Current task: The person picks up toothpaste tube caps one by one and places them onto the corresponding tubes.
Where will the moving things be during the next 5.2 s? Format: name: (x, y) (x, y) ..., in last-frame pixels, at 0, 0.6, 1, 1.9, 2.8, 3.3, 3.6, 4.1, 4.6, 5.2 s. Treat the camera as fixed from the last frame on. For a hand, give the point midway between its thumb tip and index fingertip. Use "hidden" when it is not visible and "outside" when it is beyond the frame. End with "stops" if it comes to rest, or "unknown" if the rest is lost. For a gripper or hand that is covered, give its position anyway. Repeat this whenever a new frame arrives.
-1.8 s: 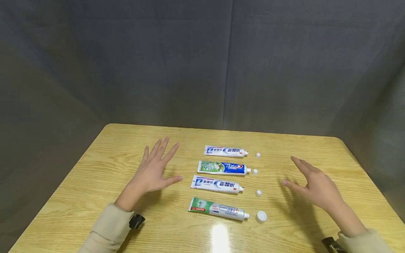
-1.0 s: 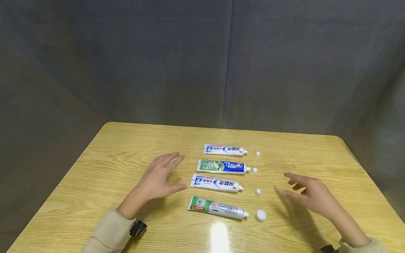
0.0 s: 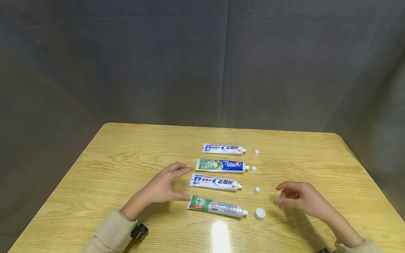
left hand: (194, 180) (198, 183) (199, 186) (204, 188) (208, 194) (210, 198) (210, 200) (211, 204) stops
right hand: (274, 191) (268, 197) (265, 202) (257, 209) (259, 207) (260, 204) (260, 204) (260, 203) stops

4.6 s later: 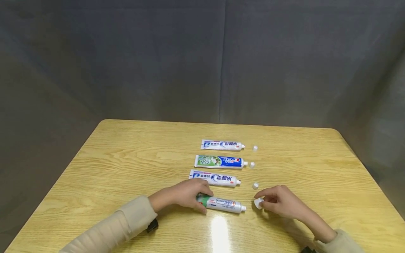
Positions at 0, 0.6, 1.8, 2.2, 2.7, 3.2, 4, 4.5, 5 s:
green and silver toothpaste tube: (215, 203) (214, 203) (215, 203) (216, 203) (218, 199) (220, 198) (220, 194) stops
large white toothpaste cap: (259, 203) (260, 201) (261, 202) (259, 200) (258, 199) (257, 200) (255, 196) (256, 194) (255, 192)
left hand: (210, 201) (210, 199) (209, 200) (210, 199) (212, 196) (213, 195) (213, 192) stops

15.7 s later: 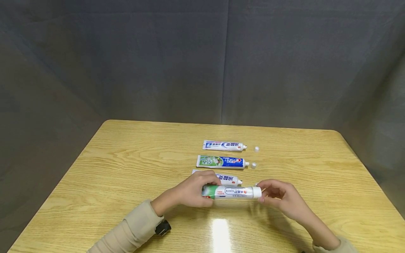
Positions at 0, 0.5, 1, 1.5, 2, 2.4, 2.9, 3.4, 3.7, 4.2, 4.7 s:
green and silver toothpaste tube: (223, 192) (222, 191) (222, 192) (223, 193) (224, 192) (224, 191) (223, 194) (223, 198) (223, 201) stops
large white toothpaste cap: (257, 192) (257, 191) (257, 191) (256, 192) (256, 193) (257, 192) (256, 195) (255, 199) (254, 203) stops
left hand: (217, 190) (217, 190) (217, 190) (218, 191) (219, 190) (219, 189) (218, 191) (211, 195) (211, 197) (211, 199) (211, 195)
right hand: (255, 189) (255, 187) (255, 187) (254, 189) (254, 189) (254, 188) (253, 193) (253, 198) (252, 202) (251, 207) (252, 202)

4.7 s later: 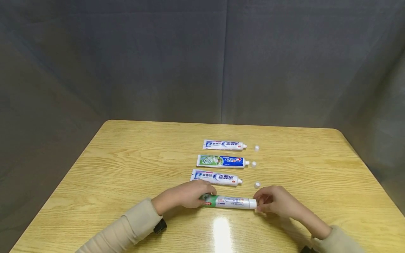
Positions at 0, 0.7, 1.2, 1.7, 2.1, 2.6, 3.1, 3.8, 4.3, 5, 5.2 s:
small white toothpaste cap: (257, 184) (257, 184) (257, 184) (256, 185) (256, 182) (257, 179) (260, 177) (260, 179) (259, 178) (259, 175) (258, 173)
left hand: (211, 194) (210, 177) (210, 171) (210, 168) (212, 170) (212, 173) (212, 175) (212, 177) (213, 178) (215, 173) (214, 170)
right hand: (253, 201) (256, 184) (251, 181) (253, 181) (255, 179) (257, 175) (259, 173) (258, 174) (258, 173) stops

